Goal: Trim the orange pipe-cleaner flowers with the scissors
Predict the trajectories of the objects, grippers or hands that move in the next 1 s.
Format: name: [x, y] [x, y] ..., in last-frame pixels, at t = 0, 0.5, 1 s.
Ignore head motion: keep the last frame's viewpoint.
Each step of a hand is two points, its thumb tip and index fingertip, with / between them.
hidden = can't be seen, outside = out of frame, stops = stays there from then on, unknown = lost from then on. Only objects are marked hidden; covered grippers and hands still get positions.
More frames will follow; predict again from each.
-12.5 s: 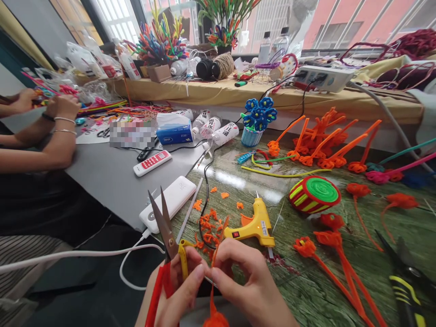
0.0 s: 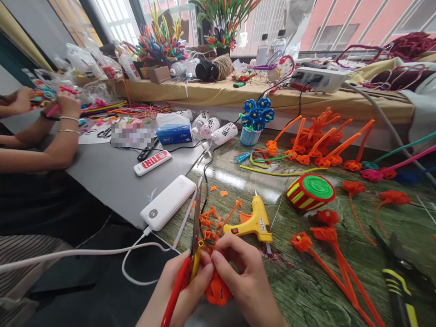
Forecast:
orange pipe-cleaner flower: [217, 286] [214, 287] [201, 305]
left hand: [220, 257]/[210, 276] [216, 260]/[207, 278] [208, 279]/[207, 296]
right hand: [210, 254]/[212, 267] [214, 245]/[211, 250] [209, 257]/[209, 262]

